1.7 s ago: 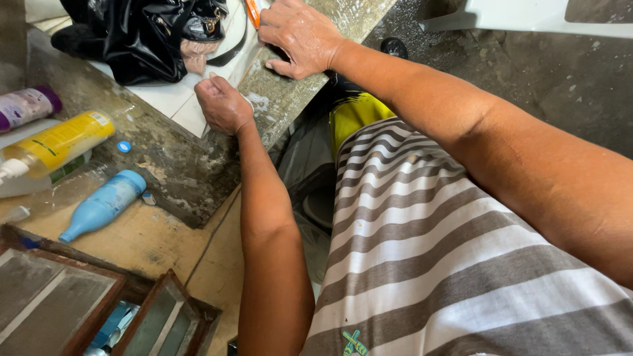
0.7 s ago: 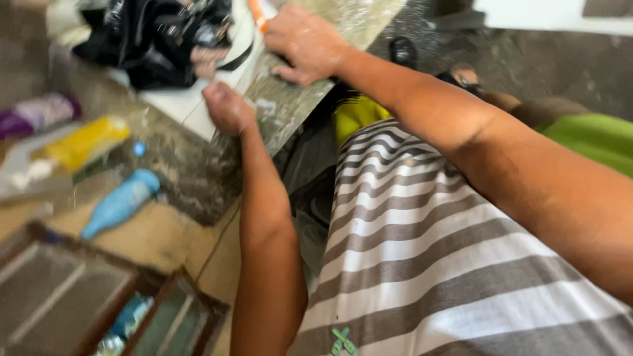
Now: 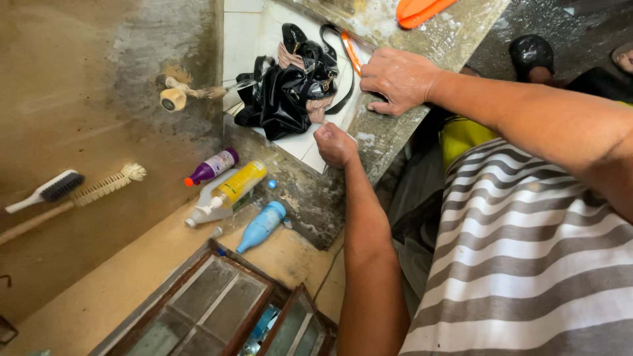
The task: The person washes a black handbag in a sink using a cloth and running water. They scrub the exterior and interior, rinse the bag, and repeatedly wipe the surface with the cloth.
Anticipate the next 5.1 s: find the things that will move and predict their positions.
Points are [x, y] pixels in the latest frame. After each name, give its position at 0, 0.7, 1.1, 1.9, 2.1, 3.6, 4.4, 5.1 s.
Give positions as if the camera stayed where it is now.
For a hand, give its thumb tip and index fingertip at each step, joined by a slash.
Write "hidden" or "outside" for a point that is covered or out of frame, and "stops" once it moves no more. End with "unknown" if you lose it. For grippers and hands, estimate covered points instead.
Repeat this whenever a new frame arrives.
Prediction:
beige faucet knob: [173, 100] [173, 100] [173, 100] [173, 100] [188, 40] [171, 23] hidden hidden
left hand: [326, 121]/[326, 127] [325, 124]/[326, 131] [239, 124]/[227, 122] [176, 70]/[162, 69] [182, 56]/[163, 46] [340, 114]/[334, 119] [332, 112]/[328, 121] [331, 118]/[328, 127]
right hand: [373, 109]/[372, 89] [372, 110]/[370, 90] [379, 112]/[377, 93] [383, 115]/[384, 96] [377, 115]/[380, 96] [388, 104]/[390, 83] [380, 104]/[382, 82] [380, 109]/[380, 87]

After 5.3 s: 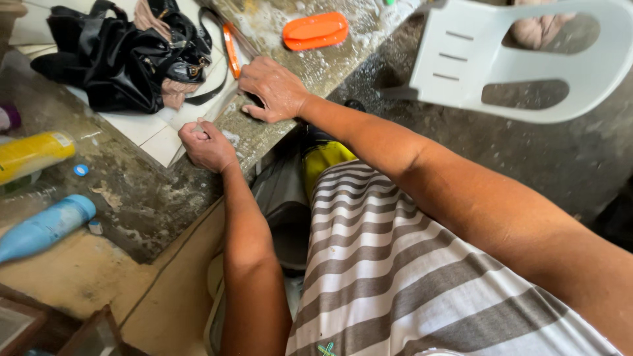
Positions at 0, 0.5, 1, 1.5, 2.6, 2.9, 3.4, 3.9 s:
black handbag with pink lining: [127, 59] [127, 59] [127, 59] [127, 59] [127, 59] [127, 59] [139, 53] [154, 51]
left hand: [201, 119]/[197, 127] [207, 123]/[197, 128] [214, 124]/[205, 130] [219, 125]/[209, 131] outside [49, 13]/[55, 34] [113, 54]/[95, 58] [109, 28]/[117, 19]
right hand: [248, 113]/[248, 91] [249, 120]/[243, 98] [256, 119]/[251, 97] [261, 121]/[252, 98] [263, 107]/[252, 84] [266, 109]/[258, 86] [165, 32]/[170, 28] outside

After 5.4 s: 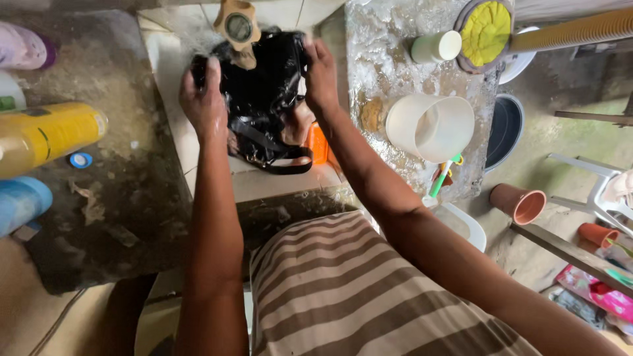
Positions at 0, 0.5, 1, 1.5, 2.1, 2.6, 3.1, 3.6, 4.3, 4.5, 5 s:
black handbag with pink lining: [262, 94] [268, 118] [270, 119] [265, 103] [345, 79] [270, 85] [290, 94] [264, 91] [272, 107] [278, 111] [277, 133]
left hand: [207, 63]/[206, 66] [222, 63]/[229, 61] [234, 67]/[205, 61] [259, 77]/[259, 59] [236, 173]/[227, 162] [246, 110]/[225, 94] [244, 82]/[238, 67] [268, 120]/[217, 116] [263, 103]/[225, 89] [257, 91]/[230, 71] [233, 69]/[239, 71]
right hand: [304, 43]/[294, 54] [247, 82]/[263, 67] [245, 77]/[245, 58] [264, 85]/[281, 32] [416, 102]/[431, 66] [261, 95]/[266, 55] [248, 76]/[248, 59] [295, 105]/[298, 90] [276, 83]/[298, 48] [265, 77]/[277, 58] [253, 94]/[264, 81]

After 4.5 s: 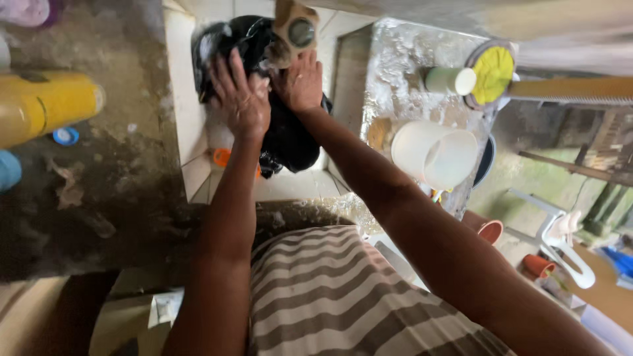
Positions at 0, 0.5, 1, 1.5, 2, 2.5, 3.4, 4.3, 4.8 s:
black handbag with pink lining: [272, 99] [271, 125] [280, 106] [269, 103] [281, 112] [261, 99] [257, 105] [280, 119] [283, 111]
left hand: [258, 76]/[232, 50] [235, 49]/[240, 51] [199, 62]/[206, 58] [254, 69]/[222, 49] [257, 90]/[252, 75] [205, 85]/[184, 69] [272, 154]/[257, 132] [247, 90]/[231, 74] [232, 43]/[217, 33]
right hand: [268, 63]/[284, 45] [257, 81]/[270, 69] [304, 51]/[319, 31] [268, 72]/[281, 58] [236, 101]/[253, 90] [295, 61]/[309, 37] [302, 122]/[316, 109] [259, 109]/[287, 61] [263, 69]/[275, 44]

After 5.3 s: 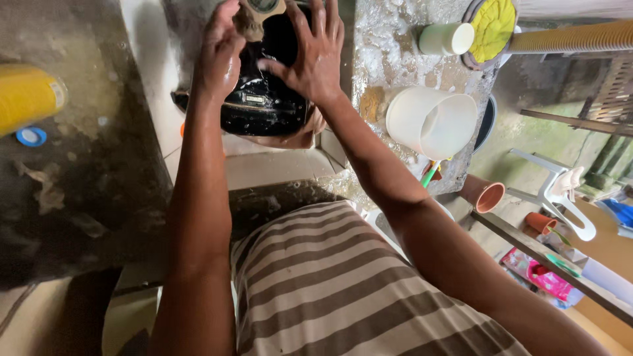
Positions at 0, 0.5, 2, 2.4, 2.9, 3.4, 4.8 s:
black handbag with pink lining: [259, 81] [263, 78] [254, 83] [276, 101] [257, 95] [269, 91] [260, 98]
left hand: [245, 31]/outside [259, 54]/[230, 7] [210, 21]/outside [222, 21]/[224, 23] [237, 67]/[185, 35] [188, 20]/[207, 19] [187, 0]/outside
right hand: [258, 54]/outside [277, 14]/[284, 1] [267, 26]/[278, 9] [283, 150]/[273, 146] [237, 50]/[260, 17] [246, 55]/[262, 44] [240, 20]/outside

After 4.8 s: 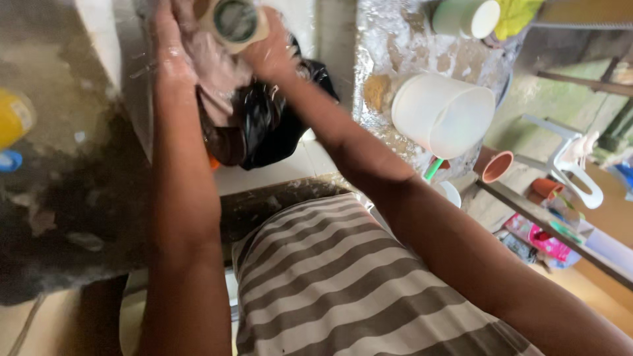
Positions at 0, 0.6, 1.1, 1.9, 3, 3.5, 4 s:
black handbag with pink lining: [255, 99] [265, 111] [262, 115] [263, 107] [269, 98] [268, 102] [232, 81]
left hand: outside [181, 24]/[173, 10] [220, 85]/[194, 55] [191, 56]/[197, 37] [160, 56]/[179, 28] [186, 53]/[193, 33] [119, 74]/[90, 54]
right hand: [223, 12]/outside [268, 14]/outside [287, 39]/[292, 35] [210, 95]/[217, 81] [253, 67]/[260, 54] [219, 54]/[222, 39] unknown

